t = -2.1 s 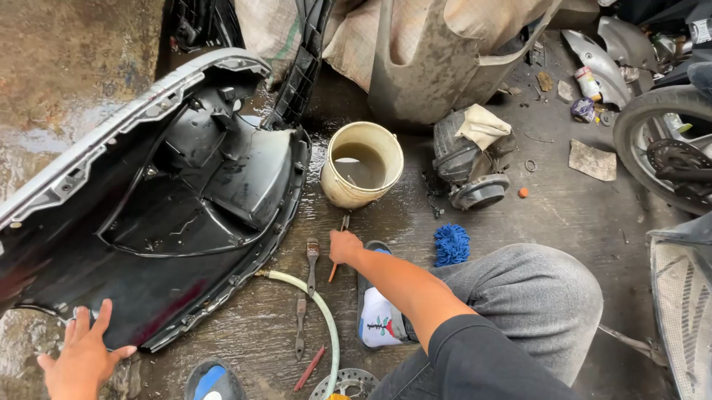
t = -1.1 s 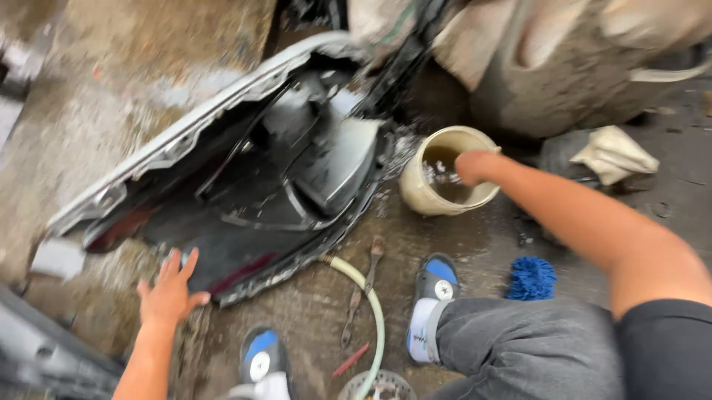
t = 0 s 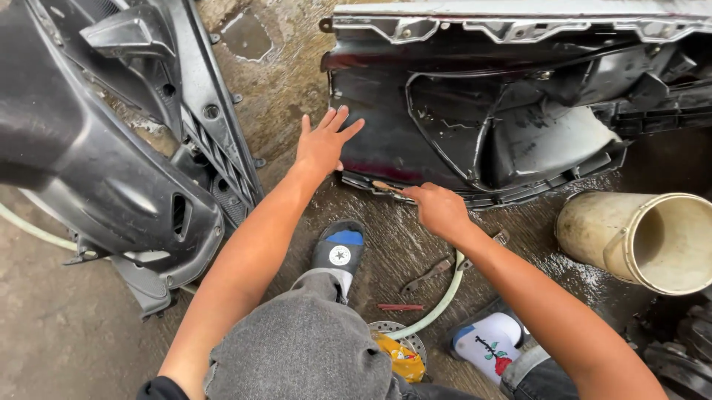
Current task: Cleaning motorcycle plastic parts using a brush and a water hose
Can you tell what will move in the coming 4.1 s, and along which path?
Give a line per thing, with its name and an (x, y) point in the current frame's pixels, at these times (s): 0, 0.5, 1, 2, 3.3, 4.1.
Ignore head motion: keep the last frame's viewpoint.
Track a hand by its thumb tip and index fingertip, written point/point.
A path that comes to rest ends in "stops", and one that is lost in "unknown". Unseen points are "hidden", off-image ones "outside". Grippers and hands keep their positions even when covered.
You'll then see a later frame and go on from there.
orange toothbrush: (395, 191) (391, 184) (389, 189) (389, 182) (363, 178) (397, 186)
black motorcycle fairing with silver edge: (484, 106) (488, 90) (488, 89) (490, 87) (490, 89) (492, 94)
right hand: (421, 199)/(406, 191) (413, 197)/(404, 193) (404, 212)/(399, 206) (414, 193)/(402, 189) (378, 194)/(371, 187) (417, 200)/(409, 196)

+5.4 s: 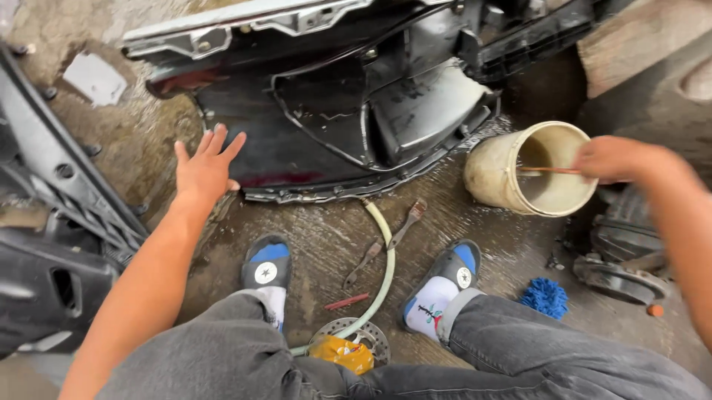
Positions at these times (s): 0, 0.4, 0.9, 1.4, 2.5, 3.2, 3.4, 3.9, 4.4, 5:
orange toothbrush: (551, 170) (418, 171) (352, 184) (380, 177) (340, 186) (329, 186) (349, 182) (356, 184) (382, 186) (387, 195)
black motorcycle fairing with silver edge: (339, 100) (356, 89) (352, 79) (353, 77) (353, 77) (352, 78) (352, 77) (354, 79) stops
left hand: (232, 187)/(240, 135) (243, 187)/(249, 135) (242, 182)/(248, 130) stops
right hand: (590, 173)/(584, 180) (452, 177)/(442, 170) (380, 181)/(371, 183) (406, 176)/(401, 178) (362, 186)/(358, 186) (349, 183)/(345, 182) (372, 179)/(368, 178) (377, 184)/(374, 183) (402, 192)/(401, 190) (406, 209)/(405, 204)

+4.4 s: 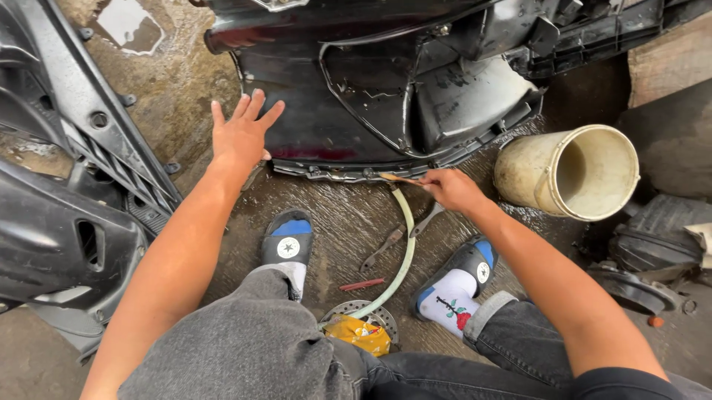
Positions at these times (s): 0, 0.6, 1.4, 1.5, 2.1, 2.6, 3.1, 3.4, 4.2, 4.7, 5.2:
orange toothbrush: (405, 180) (409, 190) (409, 179) (417, 177) (469, 165) (589, 181) (592, 141) (424, 152) (412, 153) (408, 151) (427, 166)
black motorcycle fairing with silver edge: (397, 69) (395, 70) (393, 72) (394, 72) (394, 76) (374, 68) (384, 76) (388, 71) (390, 77) (389, 68) (391, 68)
right hand: (425, 188)/(423, 186) (426, 206)/(425, 201) (431, 181)/(426, 180) (440, 178)/(436, 177) (492, 171)/(487, 171) (613, 187)/(619, 195) (633, 148)/(628, 147) (429, 183)/(427, 159) (415, 181)/(416, 160) (421, 194)/(416, 162) (432, 204)/(431, 175)

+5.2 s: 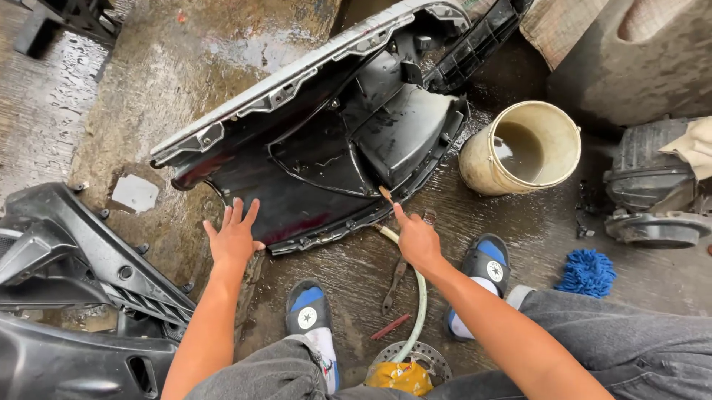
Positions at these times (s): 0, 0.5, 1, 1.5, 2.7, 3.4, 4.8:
orange toothbrush: (389, 199) (372, 205) (368, 198) (407, 164) (453, 133) (312, 168) (318, 161)
black motorcycle fairing with silver edge: (328, 136) (328, 137) (332, 139) (334, 139) (341, 135) stops
right hand: (407, 228)/(396, 205) (399, 232)/(382, 209) (391, 222)/(377, 201) (442, 177)/(417, 168) (486, 136)/(466, 132) (338, 180)/(325, 172) (335, 178)/(330, 171)

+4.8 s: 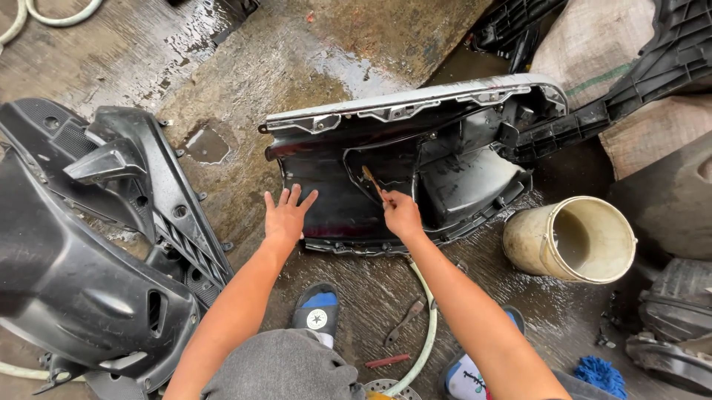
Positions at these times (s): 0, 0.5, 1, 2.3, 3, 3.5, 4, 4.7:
orange toothbrush: (375, 183) (379, 192) (374, 199) (424, 228) (452, 241) (654, 218) (648, 267) (533, 256)
black motorcycle fairing with silver edge: (406, 164) (408, 165) (407, 164) (408, 167) (409, 167) (406, 155) (394, 164) (370, 168)
left hand: (298, 238)/(314, 192) (297, 238)/(315, 192) (298, 240)/(315, 193) (304, 239)/(317, 195) (304, 239)/(319, 195) (306, 235)/(322, 200) (293, 254)/(297, 222) (359, 256)/(369, 214)
right hand: (386, 204)/(382, 196) (390, 215)/(385, 207) (394, 219)/(386, 208) (437, 253)/(430, 245) (466, 262)/(460, 253) (706, 240)/(691, 228) (693, 290)/(696, 298) (545, 267)/(543, 270)

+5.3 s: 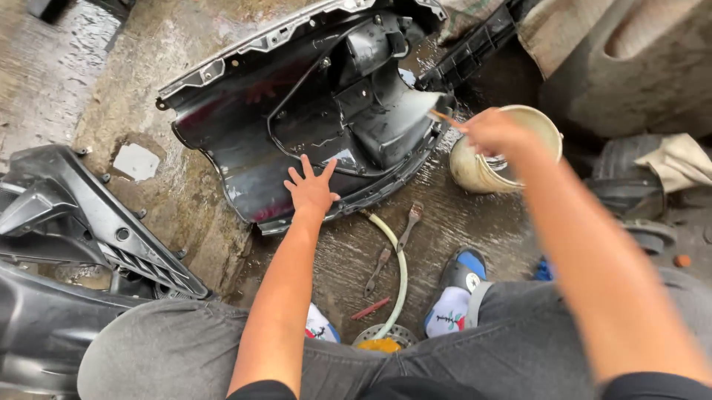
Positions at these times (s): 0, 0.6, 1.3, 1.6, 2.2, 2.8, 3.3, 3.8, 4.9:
orange toothbrush: (451, 122) (350, 211) (342, 211) (351, 205) (355, 196) (363, 190) (372, 187) (373, 191) (371, 206)
black motorcycle fairing with silver edge: (311, 117) (316, 108) (315, 103) (315, 102) (314, 106) (323, 111) (328, 109) (315, 110) (309, 113)
left hand: (335, 197)/(330, 160) (328, 194)/(321, 152) (326, 192)/(321, 151) (325, 195)/(322, 149) (324, 200)/(319, 150) (322, 198)/(317, 145) (325, 199)/(322, 145) (322, 200)/(320, 148) (322, 203)/(319, 151)
right hand: (467, 130)/(466, 135) (349, 215)/(346, 213) (342, 214)/(338, 213) (349, 206)/(344, 205) (349, 198)/(346, 198) (359, 195)/(353, 195) (369, 187)/(362, 188) (370, 191)/(364, 192) (367, 210)/(365, 210)

